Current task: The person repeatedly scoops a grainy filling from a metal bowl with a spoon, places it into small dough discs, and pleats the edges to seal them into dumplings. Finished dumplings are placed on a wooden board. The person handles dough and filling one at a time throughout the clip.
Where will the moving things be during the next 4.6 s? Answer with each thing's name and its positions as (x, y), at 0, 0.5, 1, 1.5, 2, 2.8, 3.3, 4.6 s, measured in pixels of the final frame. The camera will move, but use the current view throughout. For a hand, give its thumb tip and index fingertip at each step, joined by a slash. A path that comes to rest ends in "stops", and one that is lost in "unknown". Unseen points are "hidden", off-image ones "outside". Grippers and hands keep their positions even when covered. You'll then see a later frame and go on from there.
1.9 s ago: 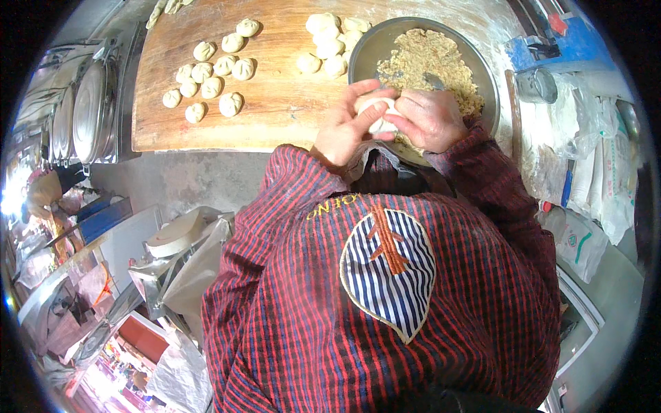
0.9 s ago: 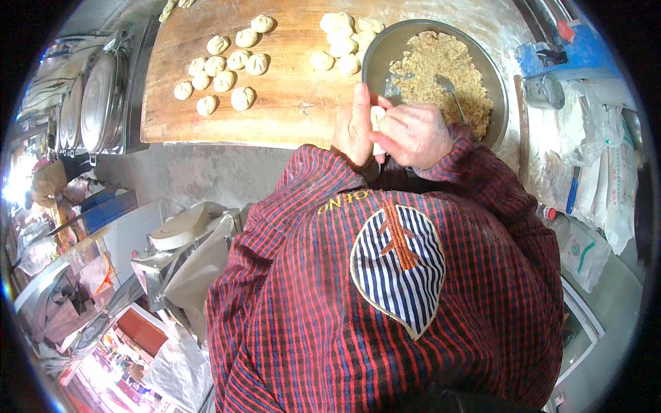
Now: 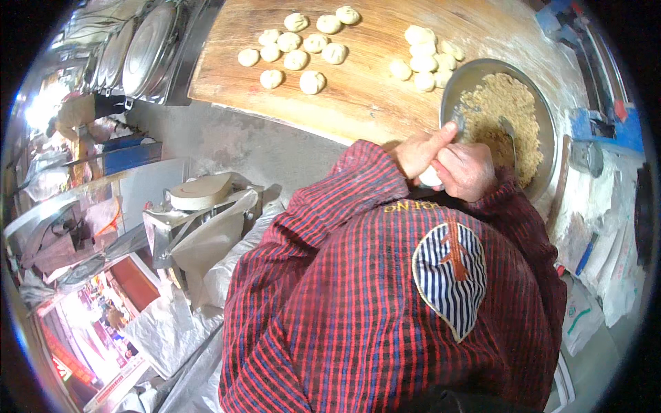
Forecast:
pleated white dumpling: (431, 173) (386, 71) (329, 12) stops
white dough wrapper: (400, 69) (400, 69) (400, 69) (401, 77) (410, 120) (402, 41) stops
left hand: (445, 123)/(446, 167) (377, 56)/(392, 55) (328, 13)/(324, 3) (401, 91)/(394, 68) (408, 132)/(412, 104) (338, 142)/(354, 155) (353, 151)/(371, 159) (352, 142)/(370, 147)
right hand: (429, 166)/(440, 162) (480, 151)/(480, 147) (468, 158)/(472, 154) (468, 155)/(470, 151) (409, 126)/(412, 102) (392, 59)/(397, 59) (368, 86)/(367, 70) (390, 161)/(389, 135)

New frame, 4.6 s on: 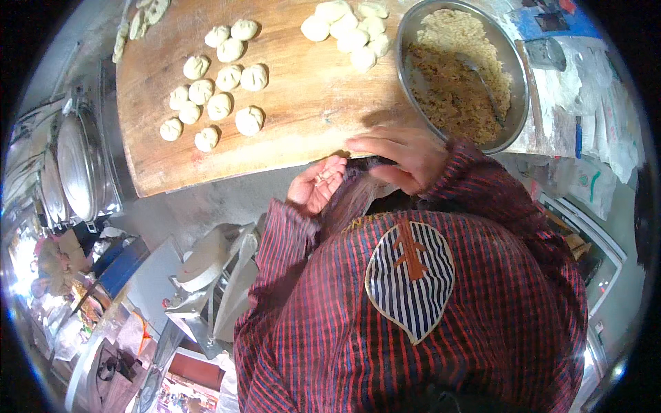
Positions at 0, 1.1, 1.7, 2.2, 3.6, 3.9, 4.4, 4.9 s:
white dough wrapper: (315, 28) (418, 81) (421, 118) (417, 128) (423, 65) (418, 65) (429, 61) (424, 76)
metal spoon: (483, 85) (483, 85) (483, 85) (474, 77) (463, 67) (465, 70) (498, 76) (497, 76)
left hand: (320, 158)/(341, 154) (417, 91)/(395, 55) (431, 125)/(422, 101) (422, 115)/(432, 112) (408, 45)/(437, 44) (408, 53)/(428, 46) (421, 43)/(445, 40) (428, 57)/(439, 52)
right hand: (376, 171)/(362, 144) (444, 88)/(429, 64) (443, 126)/(430, 123) (480, 90)/(486, 89) (482, 103)/(469, 70) (488, 104)/(476, 73) (504, 81)/(500, 54) (461, 67)/(451, 27)

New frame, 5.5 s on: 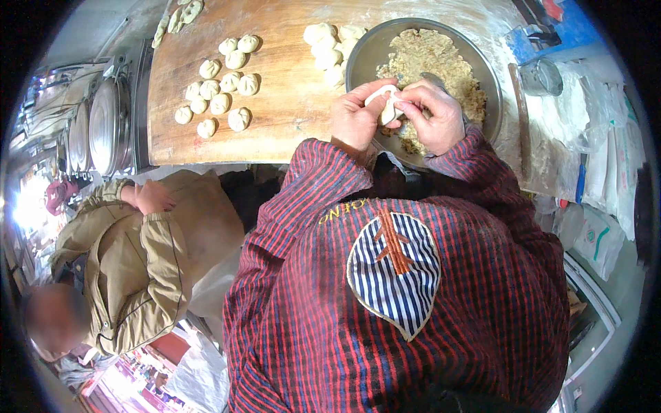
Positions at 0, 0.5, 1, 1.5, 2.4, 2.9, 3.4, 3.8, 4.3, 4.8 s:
white dough wrapper: (386, 104) (383, 124) (382, 124) (390, 125) (350, 162) (295, 117) (266, 78) stops
white dough wrapper: (318, 34) (318, 34) (318, 34) (318, 34) (318, 34) (318, 34) (342, 34) (339, 40) (382, 100) (382, 121)
left hand: (387, 94)/(394, 84) (383, 117)/(390, 109) (378, 113)/(392, 113) (383, 117)/(396, 111) (331, 110)/(373, 122) (297, 99)/(304, 94) (346, 37)/(350, 23) (354, 37)/(344, 31) (380, 100)/(370, 74) (378, 130)/(367, 107)
right hand: (395, 107)/(397, 99) (389, 124)/(391, 111) (391, 133)/(392, 118) (399, 117)/(401, 105) (348, 155)/(350, 137) (357, 118)/(348, 90) (422, 131)/(420, 122) (415, 117)/(411, 105) (387, 96)/(383, 77) (385, 136)/(386, 135)

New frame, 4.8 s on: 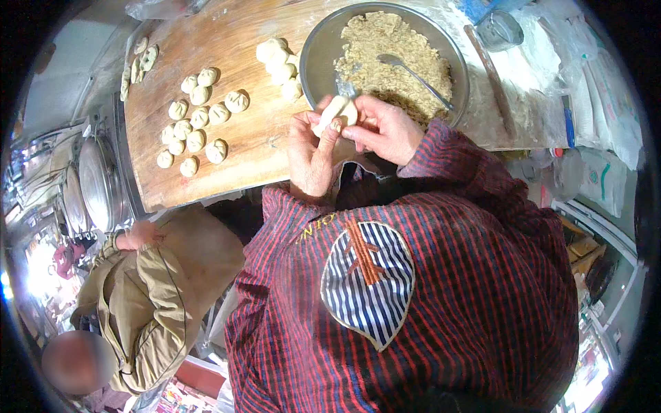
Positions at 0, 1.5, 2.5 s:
white dough wrapper: (337, 115) (316, 126) (353, 95)
metal spoon: (414, 75) (402, 114) (398, 49)
left hand: (336, 125)/(321, 106) (302, 115)/(319, 104) (335, 69)/(351, 60)
right hand: (344, 128)/(346, 128) (414, 115)/(404, 119) (363, 89)/(352, 68)

